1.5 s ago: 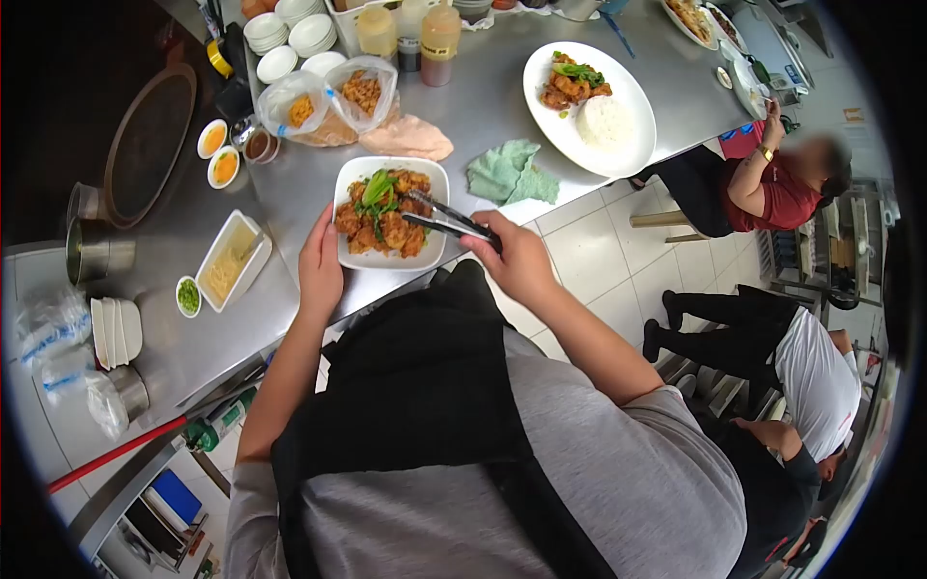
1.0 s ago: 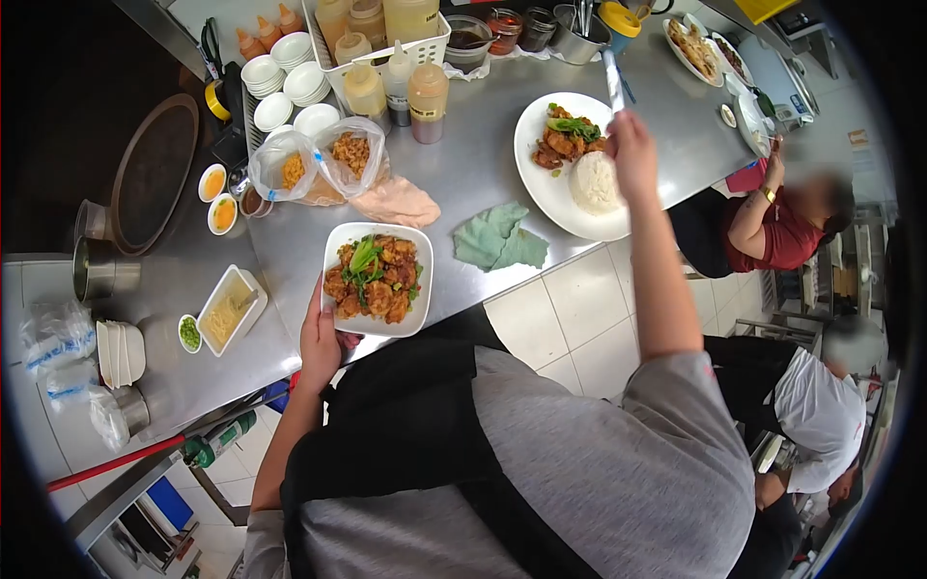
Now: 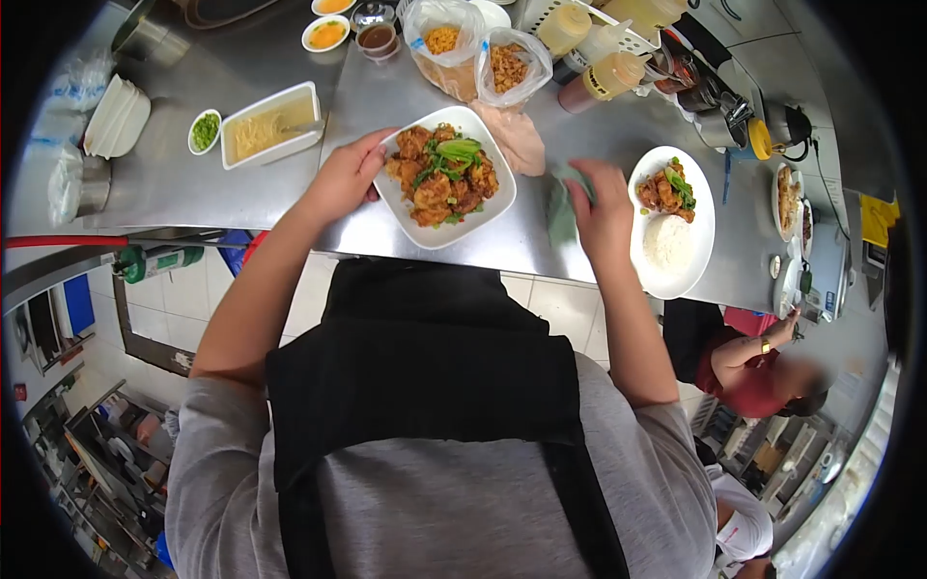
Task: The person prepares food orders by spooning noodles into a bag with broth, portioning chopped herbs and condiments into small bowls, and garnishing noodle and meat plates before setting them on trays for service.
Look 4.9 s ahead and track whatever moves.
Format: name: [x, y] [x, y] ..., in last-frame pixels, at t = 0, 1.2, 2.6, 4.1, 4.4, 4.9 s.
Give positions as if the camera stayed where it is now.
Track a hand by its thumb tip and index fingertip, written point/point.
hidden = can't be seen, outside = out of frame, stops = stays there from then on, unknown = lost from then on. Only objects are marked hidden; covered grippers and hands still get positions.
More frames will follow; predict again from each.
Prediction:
square white bowl of fried meat and greens: [443, 177] [429, 173] [442, 177] outside stops
green cloth: [566, 203] [529, 288] [557, 213] stops
left hand: [384, 149]/[401, 133] [543, 265]/[535, 252] [218, 220]/[241, 201] [211, 1]/[224, 2] [205, 6]/[207, 10] [153, 102]/[154, 84]
right hand: [572, 182]/[570, 165] [551, 278]/[554, 268] [478, 227]/[496, 208] [362, 15]/[366, 5] [367, 11]/[373, 8] [360, 3]/outside

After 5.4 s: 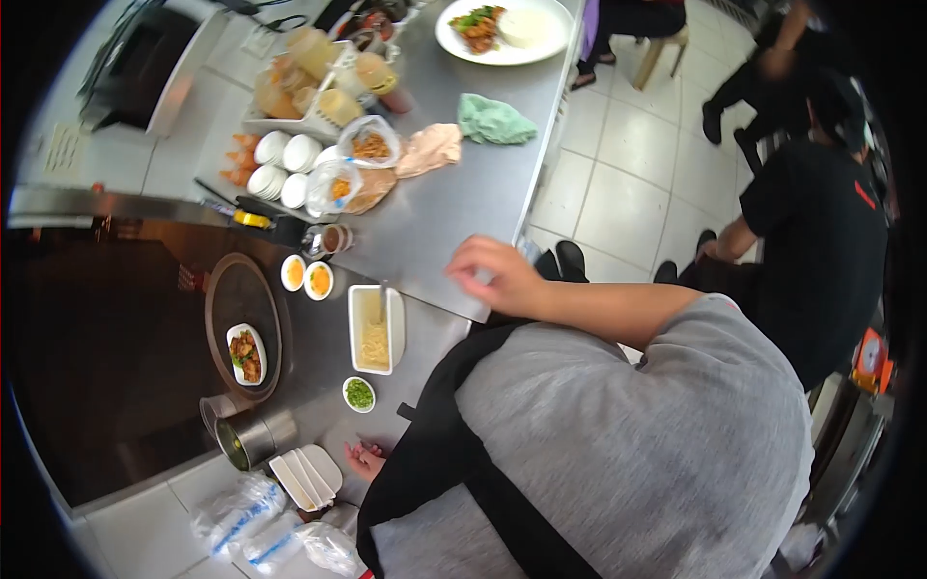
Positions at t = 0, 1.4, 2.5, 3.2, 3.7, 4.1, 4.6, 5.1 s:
green cloth: [495, 120] [495, 120] [495, 120] [495, 120] [495, 120] [495, 120] [466, 114] [484, 124]
small white bowl of chopped green onions: [359, 394] [359, 394] [359, 394] [359, 394] [359, 394] [352, 390] [340, 315] [340, 309]
left hand: [354, 446]/[341, 442] [363, 451]/[347, 448] [361, 448]/[348, 449] [360, 450]/[351, 452] [382, 422]/[335, 426] [371, 390]/[317, 394] [357, 330]/[306, 312] [369, 395]/[331, 403]
right hand: [457, 277]/[451, 273] [553, 191]/[552, 198] [228, 312]/[224, 301] [205, 324]/[208, 313] [478, 247]/[451, 224] [498, 264]/[472, 242] [471, 135]/[449, 122] [499, 107]/[504, 93]

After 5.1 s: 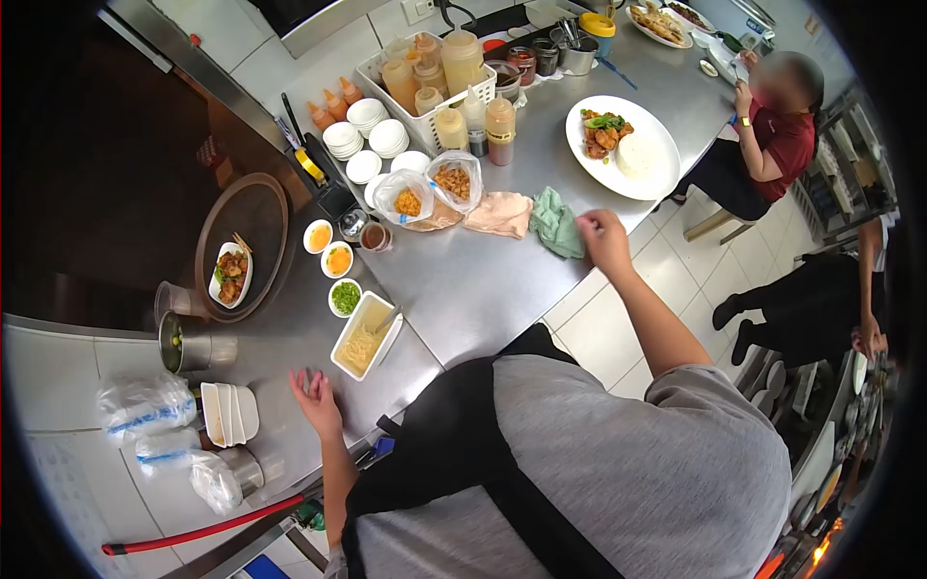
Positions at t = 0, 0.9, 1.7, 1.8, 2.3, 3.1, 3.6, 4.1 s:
round white plate of rice and meat: [623, 146] [627, 155] [302, 452] [309, 451] [301, 416] stops
wooden clothespin: hidden hidden hidden hidden hidden hidden [594, 269] [528, 351]
left hand: [327, 381]/[290, 369] [319, 402]/[301, 394] [294, 513]/[300, 488] [302, 508]/[306, 486] [282, 470]/[289, 449] [320, 456]/[347, 434] [333, 488]/[348, 469] [291, 478]/[295, 463]
right hand: [578, 220]/[589, 209] [691, 216]/[681, 194] [349, 452]/[353, 439] [371, 434]/[364, 427] [477, 404]/[463, 400] [591, 255]/[570, 256] [596, 270]/[591, 270] [527, 343]/[518, 345]

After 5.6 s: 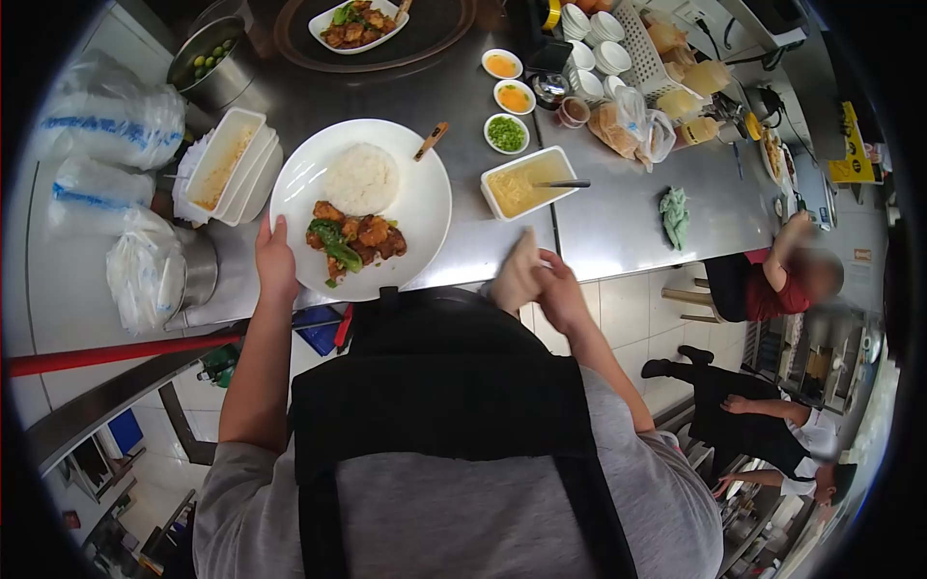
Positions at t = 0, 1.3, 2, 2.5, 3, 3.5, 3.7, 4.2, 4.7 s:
peach cloth: [519, 272] [435, 272] [408, 287] [443, 278] [425, 275] [488, 241] [604, 289] [640, 225] [640, 225]
round white plate of rice and meat: [361, 210] [363, 191] [365, 191] [361, 224] [344, 218] [352, 141] [357, 135] stops
wooden clothespin: [430, 140] [300, 129] [271, 189] [295, 294] [308, 309] [354, 221] stops
left hand: [282, 216]/[282, 201] [282, 246]/[279, 232] [341, 262]/[343, 246] [236, 265]/[257, 249] [278, 246]/[289, 240] [290, 194]/[312, 195] [301, 239]/[304, 235] [429, 229]/[436, 222] [64, 184]/[47, 176]
right hand: [535, 262]/[530, 252] [430, 231]/[421, 222] [414, 246]/[407, 243] [430, 234]/[423, 224] [428, 222]/[415, 218] [526, 246]/[505, 220] [639, 285]/[628, 255] [602, 217]/[620, 192] [592, 236]/[599, 221]

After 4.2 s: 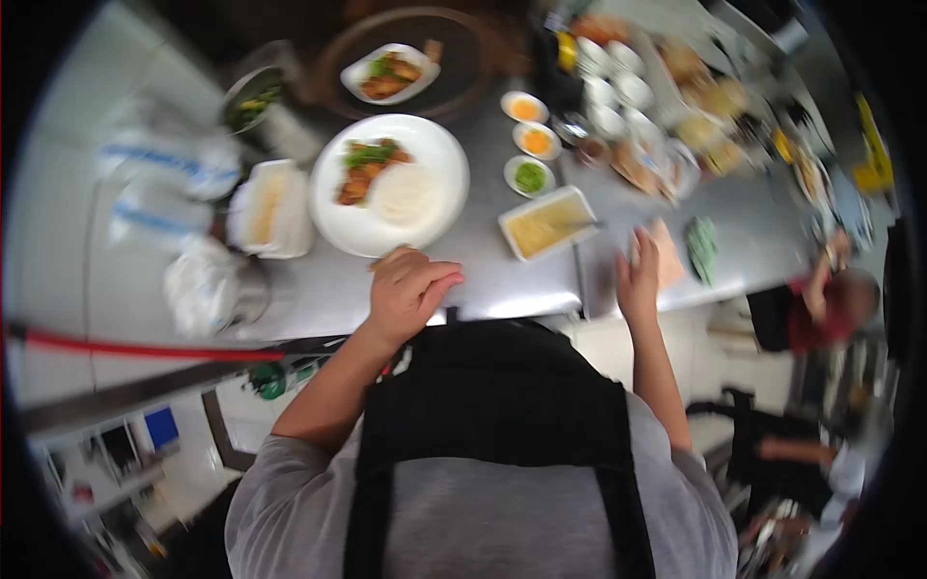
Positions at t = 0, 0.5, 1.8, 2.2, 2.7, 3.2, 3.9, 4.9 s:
small clear plastic bag: hidden hidden [474, 247] [503, 305] [551, 290] [521, 289] [533, 277] [554, 273]
metal fork: [578, 226] [578, 226] [578, 226] [578, 226] [578, 226] [578, 226] [574, 219] [601, 221]
portion of yellow noodles: [533, 232] [533, 232] [533, 232] [533, 232] [533, 232] [533, 232] [533, 232] [557, 225]
left hand: [443, 271]/[447, 266] [126, 207]/[108, 197] [470, 234]/[460, 232] [503, 258]/[492, 237] [544, 334]/[560, 288] [490, 303]/[510, 303] [518, 281]/[522, 268] [548, 292]/[547, 268]
right hand: [621, 255]/[638, 229] [613, 274]/[619, 260] [537, 277]/[571, 235] [528, 371]/[544, 334] [585, 255]/[610, 217] [569, 309]/[558, 277] [592, 209]/[586, 202] [626, 211]/[630, 200]

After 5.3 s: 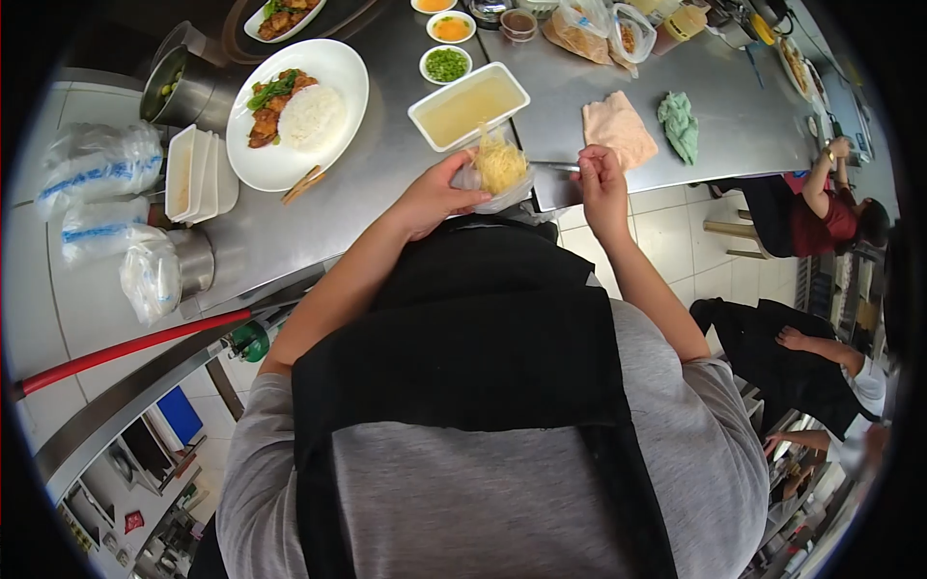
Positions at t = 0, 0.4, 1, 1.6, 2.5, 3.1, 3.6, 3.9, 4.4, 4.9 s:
small clear plastic bag: [497, 179] [511, 177] [484, 175] [478, 168] [478, 168] [481, 166] [483, 168] [483, 175] stops
metal fork: [547, 164] [546, 173] [534, 155] [502, 87] [483, 121] [488, 119] [525, 132] [505, 176] [514, 167] [502, 90]
portion of yellow noodles: [500, 165] [509, 177] [480, 172] [476, 166] [476, 166] [476, 164] [478, 161] [480, 175] [480, 186] [478, 171]
left hand: [488, 196]/[485, 156] [496, 201]/[505, 141] [461, 182]/[463, 174] [420, 139]/[420, 101] [415, 155]/[404, 121] [456, 186]/[456, 178] [458, 190]/[456, 156] [466, 191]/[460, 150] [451, 172]/[447, 142] [449, 178]/[426, 140]
right hand: [580, 159]/[581, 153] [579, 172]/[576, 163] [595, 185]/[579, 162] [550, 93]/[532, 79] [523, 104]/[520, 103] [529, 105]/[524, 107] [569, 132]/[563, 130] [554, 196]/[540, 177] [581, 201]/[563, 178] [535, 87]/[535, 80]

